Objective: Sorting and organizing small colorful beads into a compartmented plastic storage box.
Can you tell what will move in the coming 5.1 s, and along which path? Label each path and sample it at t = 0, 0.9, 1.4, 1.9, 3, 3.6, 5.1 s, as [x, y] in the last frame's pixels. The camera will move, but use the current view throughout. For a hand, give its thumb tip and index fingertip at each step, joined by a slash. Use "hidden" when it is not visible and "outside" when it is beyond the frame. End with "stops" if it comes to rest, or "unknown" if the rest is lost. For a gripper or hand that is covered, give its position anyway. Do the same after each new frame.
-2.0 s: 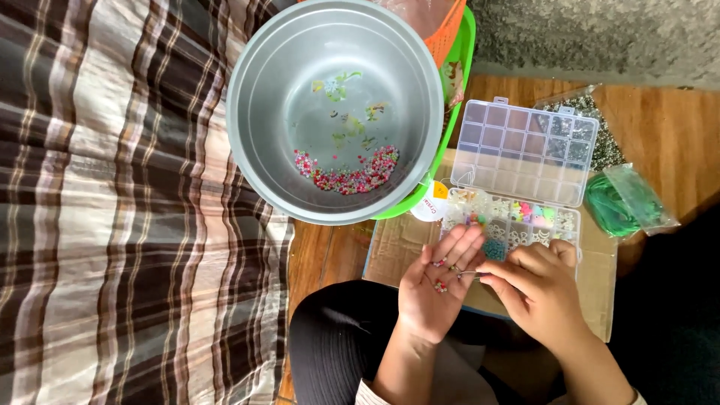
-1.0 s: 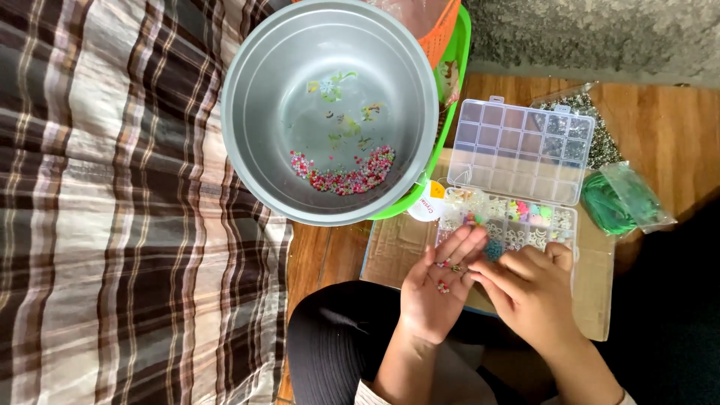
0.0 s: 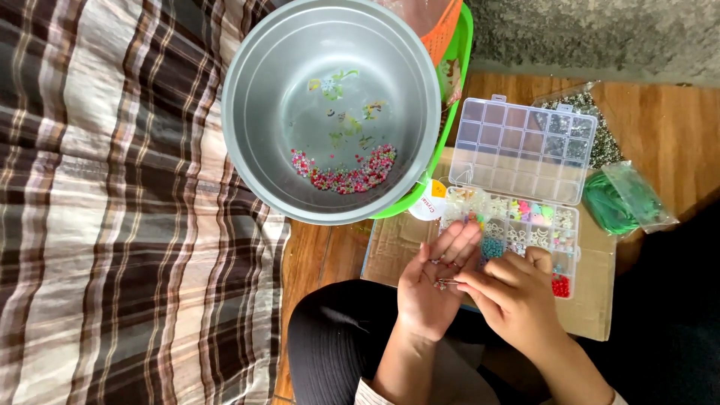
small metal tweezers: [452, 281] [467, 277] [550, 280] [524, 277] [512, 287] [570, 286] [571, 291]
handful of small colorful beads: [440, 277] [438, 277] [484, 280] [502, 284] [502, 283] [537, 277] [520, 276]
left hand: [425, 245]/[460, 225] [422, 244]/[458, 224] [473, 245]/[514, 230] [495, 249]/[537, 237] [493, 246]/[536, 235] [524, 240]/[568, 230] [502, 240]/[545, 227]
right hand: [459, 283]/[458, 276] [477, 278]/[476, 272] [562, 289]/[559, 278] [533, 283]/[537, 275] [523, 294]/[521, 284] [577, 294]/[576, 283] [578, 299]/[578, 294]

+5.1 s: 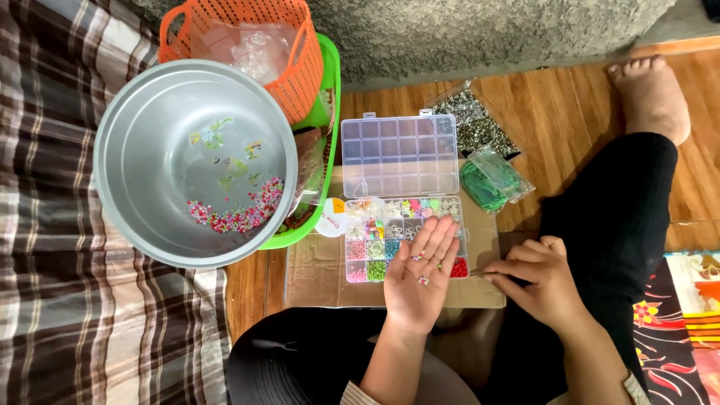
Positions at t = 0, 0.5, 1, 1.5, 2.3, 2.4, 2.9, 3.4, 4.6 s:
small metal tweezers: [480, 273] [481, 273] [479, 276] [480, 275] [470, 269] [476, 267] [358, 269] [366, 273] [354, 260]
handful of small colorful beads: [424, 272] [418, 272] [408, 272] [407, 271] [389, 273] [364, 280] [327, 288] [338, 283] [339, 282]
left hand: [403, 242]/[436, 222] [393, 241]/[423, 215] [384, 241]/[412, 214] [383, 241]/[410, 214] [362, 244]/[395, 221] [336, 250]/[370, 225] [301, 262]/[334, 234] [318, 255]/[352, 230] [319, 253]/[352, 227]
right hand: [488, 279]/[486, 275] [488, 272]/[488, 270] [486, 274]/[488, 272] [487, 274]/[487, 272] [476, 279]/[478, 269] [481, 273]/[484, 263] [365, 278]/[364, 267] [373, 274]/[372, 269] [364, 260]/[358, 254]

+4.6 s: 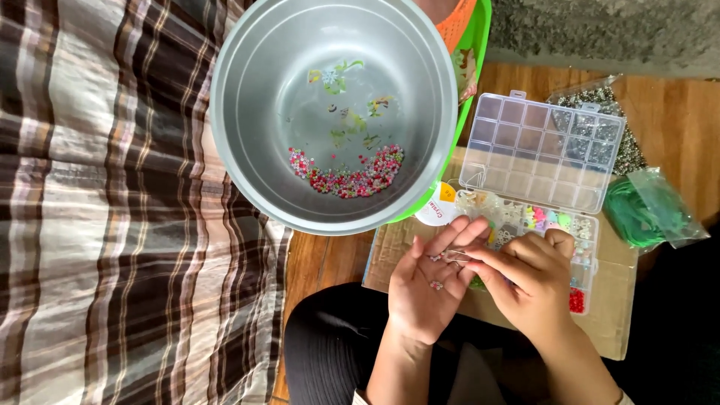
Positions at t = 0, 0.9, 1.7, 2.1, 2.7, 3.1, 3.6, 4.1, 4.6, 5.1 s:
small metal tweezers: [459, 256] [494, 243] [496, 250] [473, 259] [511, 280] [486, 274] [501, 276] [539, 287] [530, 292] [558, 294]
handful of small colorful beads: [436, 276] [435, 266] [446, 267] [446, 270] [458, 280] [468, 288] [473, 290] [495, 297] [501, 300] [502, 300]
left hand: [419, 240]/[464, 220] [415, 233]/[457, 211] [428, 234]/[468, 214] [429, 234]/[471, 216] [449, 247]/[490, 232] [460, 252]/[504, 238] [463, 250]/[510, 240] [489, 257]/[538, 252] [496, 259]/[544, 253] [496, 258]/[546, 255]
right hand: [469, 260]/[467, 252] [498, 253]/[501, 243] [502, 257]/[504, 250] [485, 261]/[482, 256] [518, 287]/[516, 277] [497, 279]/[495, 270] [514, 283]/[511, 274] [546, 295]/[546, 287] [543, 304]/[544, 293] [565, 305]/[564, 296]

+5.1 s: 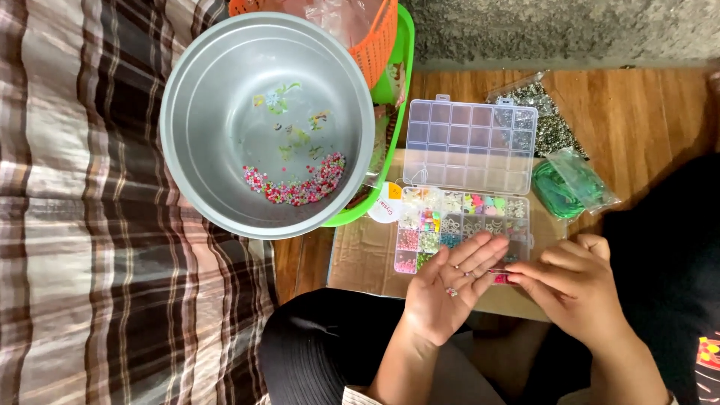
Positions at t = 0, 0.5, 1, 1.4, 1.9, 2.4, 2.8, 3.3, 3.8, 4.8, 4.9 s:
small metal tweezers: [503, 271] [507, 253] [433, 254] [411, 256] [431, 258] [464, 259] [440, 262] [436, 239] [426, 265] [446, 251] [447, 249]
handful of small colorful beads: [453, 285] [384, 277] [363, 273] [390, 269] [409, 272] [413, 273] [427, 280] [403, 267] [402, 269] [414, 266] [414, 265]
left hand: [444, 246]/[487, 237] [366, 243]/[407, 222] [342, 240]/[378, 216] [374, 237]/[410, 215] [397, 240]/[434, 221] [404, 243]/[437, 223] [415, 243]/[455, 228] [382, 232]/[417, 207] [379, 234]/[415, 210] [388, 223]/[427, 200] [388, 223]/[427, 201]
right hand: [511, 281]/[508, 272] [511, 266]/[511, 254] [439, 261]/[440, 253] [421, 264]/[419, 254] [439, 264]/[437, 257] [471, 265]/[467, 258] [451, 265]/[449, 257] [446, 242]/[443, 238] [433, 271]/[432, 258] [457, 260]/[453, 249] [459, 259]/[455, 248]

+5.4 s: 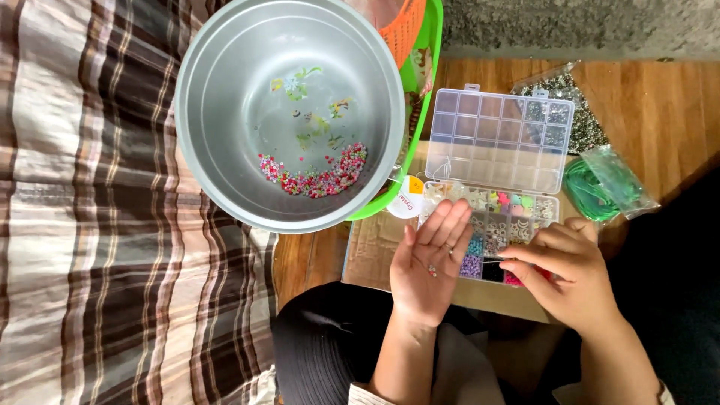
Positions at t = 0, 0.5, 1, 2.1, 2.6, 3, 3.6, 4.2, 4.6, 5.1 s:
small metal tweezers: [495, 259] [496, 239] [489, 233] [494, 228] [492, 231] [493, 255] [455, 248] [467, 248] [439, 265] [442, 255]
handful of small colorful beads: [433, 269] [426, 270] [416, 267] [415, 272] [417, 273] [421, 271] [426, 264] stops
left hand: [408, 226]/[449, 206] [400, 230]/[439, 208] [391, 228]/[428, 203] [389, 229]/[426, 206] [392, 232]/[428, 208] [397, 229]/[436, 208] [400, 223]/[441, 200] [399, 224]/[440, 199] [402, 225]/[443, 202] [397, 226]/[435, 198]
right hand: [503, 267]/[499, 257] [505, 242]/[504, 238] [499, 237]/[503, 238] [508, 231]/[506, 230] [506, 235]/[508, 238] [509, 262]/[504, 254] [461, 260]/[461, 248] [472, 256]/[472, 248] [447, 267]/[445, 261] [454, 250]/[445, 247]

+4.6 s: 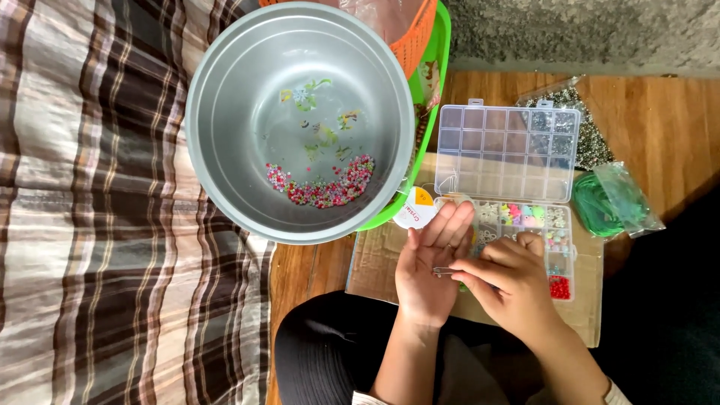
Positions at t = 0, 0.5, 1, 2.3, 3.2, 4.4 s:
small metal tweezers: [447, 271] [451, 261] [465, 252] [458, 270] [495, 281] [561, 277]
handful of small colorful beads: [438, 271] [438, 269] [429, 266] [441, 271] [466, 284] [443, 244]
left hand: [411, 230]/[453, 208] [405, 230]/[444, 204] [400, 228]/[436, 200] [413, 232]/[453, 206] [449, 240]/[494, 224] [454, 231]/[494, 211]
right hand: [454, 273]/[453, 267] [464, 256]/[454, 253] [476, 253]/[466, 248] [473, 272]/[467, 263] [505, 291]/[501, 279] [540, 296]/[542, 284]

